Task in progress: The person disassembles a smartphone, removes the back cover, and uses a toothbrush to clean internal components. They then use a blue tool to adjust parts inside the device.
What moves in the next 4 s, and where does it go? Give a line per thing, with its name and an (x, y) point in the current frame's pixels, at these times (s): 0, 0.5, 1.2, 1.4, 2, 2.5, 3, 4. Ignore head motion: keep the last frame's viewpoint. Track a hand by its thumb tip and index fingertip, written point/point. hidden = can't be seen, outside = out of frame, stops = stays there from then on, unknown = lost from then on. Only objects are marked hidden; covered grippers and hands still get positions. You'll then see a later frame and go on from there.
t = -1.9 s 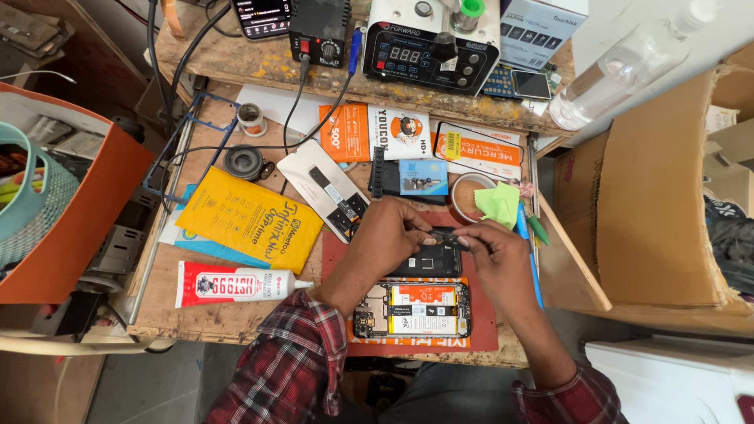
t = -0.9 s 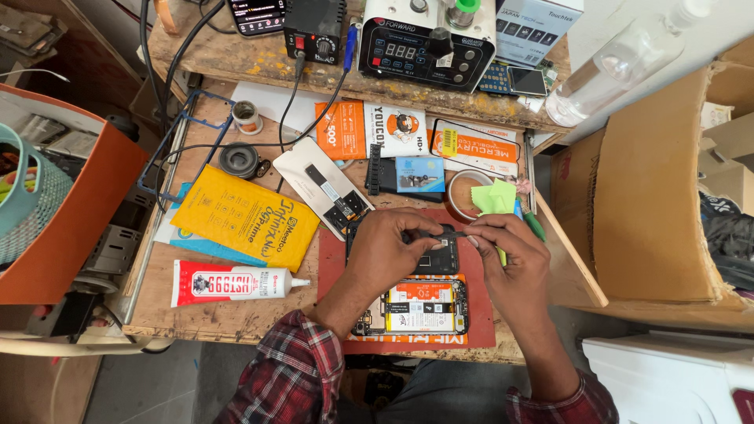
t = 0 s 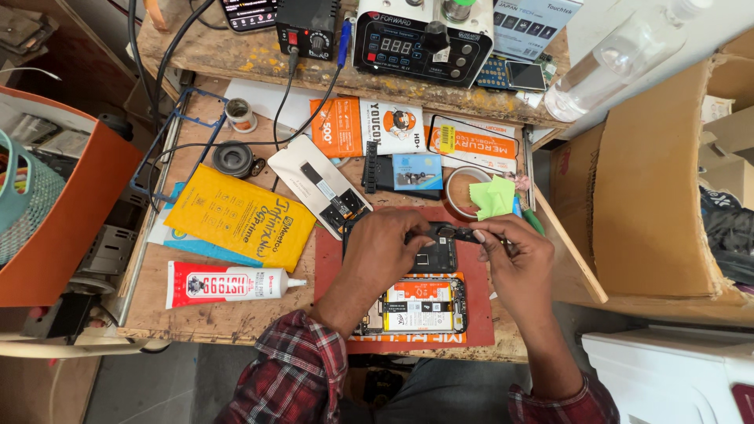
small black phone speaker module: (450, 232) (438, 243) (380, 259) (376, 272) (384, 301) (390, 288) stops
left hand: (431, 242)/(427, 227) (431, 225)/(432, 218) (372, 239)/(381, 231) (384, 247)/(396, 243) (398, 269)/(405, 257) (394, 263)/(394, 240) (398, 264)/(397, 243) (394, 259)/(395, 244)
right hand: (480, 233)/(474, 224) (455, 261)/(451, 244) (403, 252)/(405, 231) (411, 263)/(413, 246) (416, 268)/(414, 262) (413, 279)/(412, 263) (410, 276)/(410, 263) (409, 269)/(406, 265)

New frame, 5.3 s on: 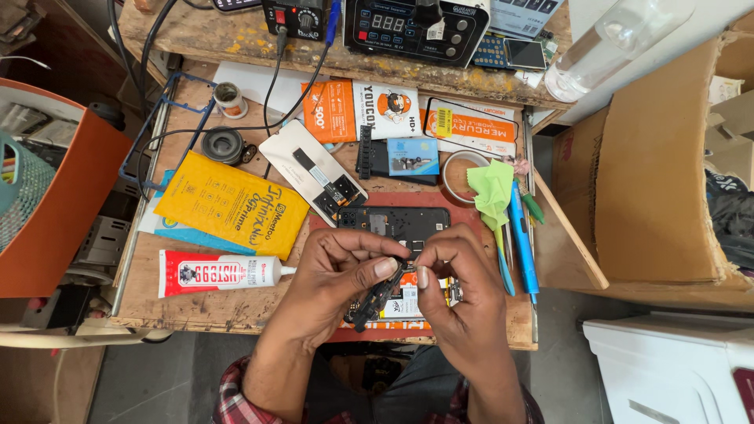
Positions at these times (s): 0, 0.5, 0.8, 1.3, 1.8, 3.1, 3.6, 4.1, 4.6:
small black phone speaker module: (377, 296) (451, 393) (433, 362) (409, 322) (364, 284) hidden hidden (379, 311) (282, 361)
green and blue toothbrush: (501, 250) (501, 250) (501, 250) (501, 250) (501, 250) (563, 186) (473, 208) (403, 230) (280, 264)
clear plastic pump bottle: (611, 41) (611, 41) (611, 41) (611, 41) (611, 41) (611, 41) (611, 41) (626, 39) (381, 227)
left hand: (390, 264)/(400, 250) (412, 374)/(423, 358) (430, 409)/(445, 392) (431, 296)/(433, 282) (384, 269)/(385, 252) (445, 298)/(444, 285) (461, 306)/(456, 295) (392, 327)/(379, 316) (304, 368)/(289, 365)
right hand: (418, 268)/(422, 263) (457, 347)/(464, 344) (469, 370)/(479, 368) (447, 300)/(455, 287) (447, 263)/(446, 250) (568, 220)/(583, 207) (486, 216)/(477, 201) (611, 13)/outside (352, 263)/(335, 187)

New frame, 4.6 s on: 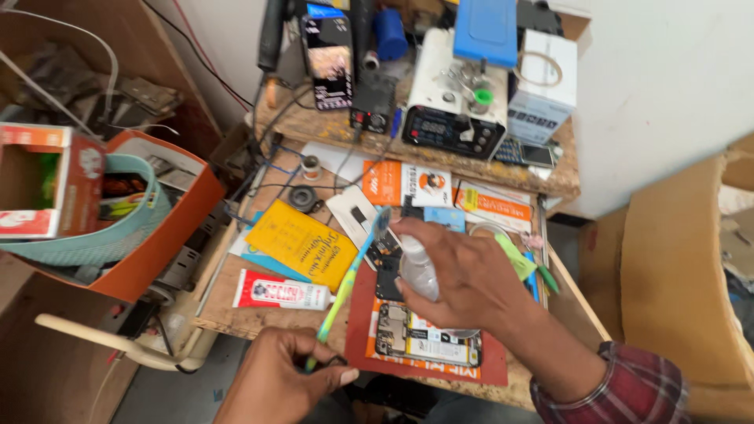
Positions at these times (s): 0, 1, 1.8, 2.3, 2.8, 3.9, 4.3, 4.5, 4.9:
small black phone speaker module: (335, 363) (280, 384) (288, 378) (306, 373) (395, 399) (385, 385) (379, 389) stops
green and blue toothbrush: (346, 286) (269, 307) (296, 292) (313, 288) (402, 316) (413, 368) (402, 371) (392, 361) (395, 365)
clear plastic pump bottle: (422, 273) (356, 283) (625, 162) (615, 144) (608, 151) stops
left hand: (351, 371)/(339, 368) (301, 393)/(289, 384) (302, 383)/(294, 376) (319, 380)/(312, 373) (400, 405)/(401, 399) (367, 346)/(379, 366) stops
right hand: (403, 286)/(403, 228) (334, 291)/(322, 230) (619, 148)/(723, 101) (587, 159)/(701, 122) (427, 314)/(416, 269) (407, 359)/(407, 335) (404, 360)/(401, 337) (401, 361)/(398, 339) (397, 363)/(393, 340)

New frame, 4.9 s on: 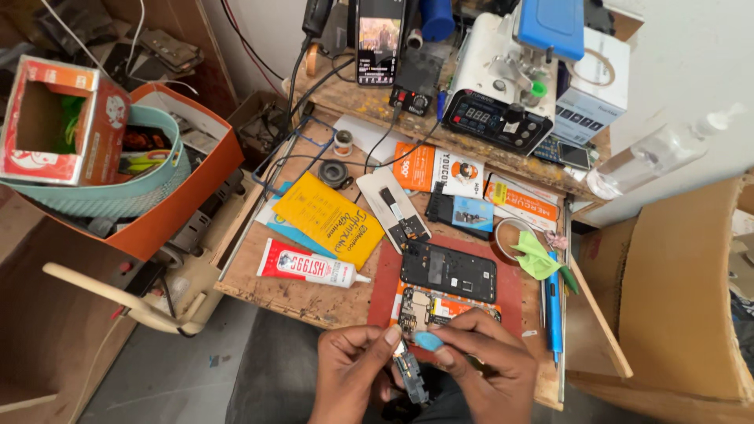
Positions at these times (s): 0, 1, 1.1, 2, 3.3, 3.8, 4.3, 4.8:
small black phone speaker module: (409, 373) (406, 351) (398, 348) (399, 383) (419, 378) (416, 377) (432, 367) (428, 405)
green and blue toothbrush: (457, 352) (450, 353) (435, 357) (428, 367) (492, 363) (451, 379) (491, 388) (492, 399)
left hand: (392, 334)/(402, 351) (394, 341)/(399, 332) (391, 341)/(396, 334) (394, 346)/(406, 346) (411, 346)/(416, 346) (415, 351)/(421, 356) (421, 360)/(417, 332) (428, 414)/(436, 387)
right hand: (431, 350)/(427, 326) (429, 357)/(435, 331) (420, 359)/(425, 333) (418, 361)/(417, 344) (477, 382)/(471, 360) (449, 391)/(445, 364) (444, 371)/(441, 358) (448, 399)/(441, 388)

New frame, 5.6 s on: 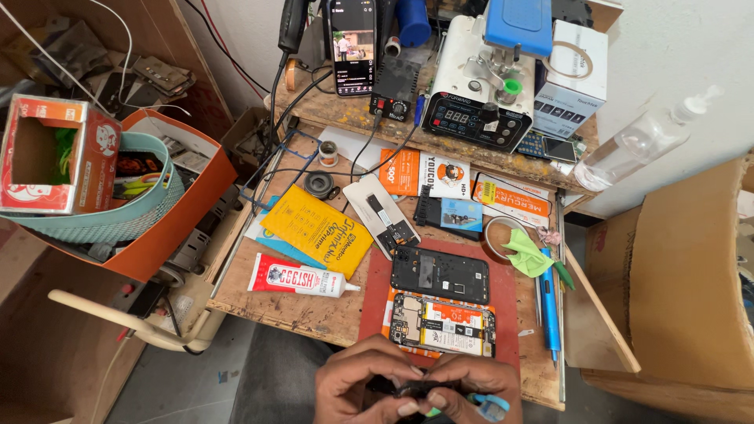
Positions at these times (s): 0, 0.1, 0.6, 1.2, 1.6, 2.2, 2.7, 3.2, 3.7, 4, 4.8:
small black phone speaker module: (406, 390) (407, 383) (402, 372) (397, 395) (404, 394) (401, 402) (402, 401) (411, 376) (414, 374) (415, 377) (419, 389)
green and blue toothbrush: (476, 405) (478, 406) (461, 397) (439, 385) (439, 393) (433, 399) (433, 404) (468, 351) (458, 368) stops
left hand: (410, 400)/(410, 371) (407, 385)/(408, 364) (394, 355)/(388, 329) (405, 361)/(412, 355) (408, 373)/(415, 354) (406, 372)/(417, 358) (408, 374)/(419, 362) (412, 362)/(396, 333) (416, 366)/(410, 336) (418, 366)/(419, 349) (420, 383)/(428, 359)
right hand: (432, 394)/(428, 383) (430, 396)/(428, 380) (403, 407)/(415, 395) (436, 384)/(434, 356) (430, 395)/(428, 368) (427, 396)/(427, 369) (431, 401)/(429, 376) (456, 359)/(448, 347) (426, 378)/(430, 360) (429, 375)/(431, 362) (435, 373)/(435, 368)

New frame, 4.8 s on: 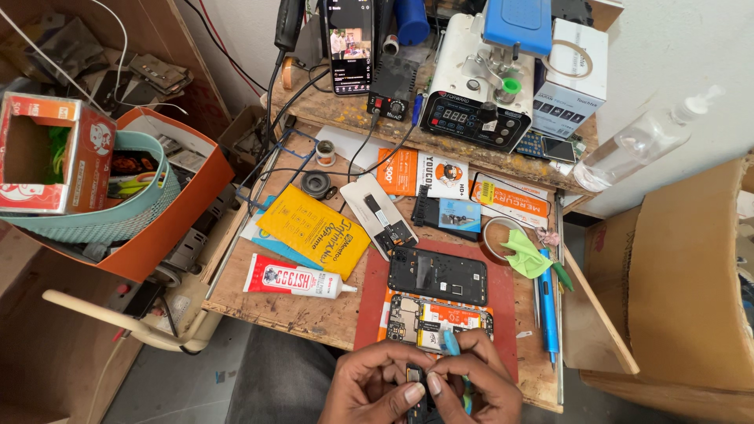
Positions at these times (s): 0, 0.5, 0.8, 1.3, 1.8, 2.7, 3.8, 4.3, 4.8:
small black phone speaker module: (416, 391) (415, 395) (415, 399) (414, 397) (403, 412) (396, 408) hidden hidden hidden
green and blue toothbrush: (459, 369) (454, 365) (459, 365) (454, 418) (423, 398) hidden hidden hidden hidden
left hand: (417, 386)/(426, 361) (415, 388)/(423, 371) (413, 387)/(422, 369) (411, 383)/(414, 365) (407, 378)/(409, 373) (401, 377)/(398, 377) (403, 412)/(422, 417) unknown
right hand: (433, 375)/(433, 370) (428, 384)/(430, 373) (428, 385)/(432, 369) (451, 409)/(464, 389) (428, 399)/(425, 384) (453, 403)/(461, 412) (448, 417)/(452, 402) (410, 413)/(418, 395) (412, 419)/(424, 398)

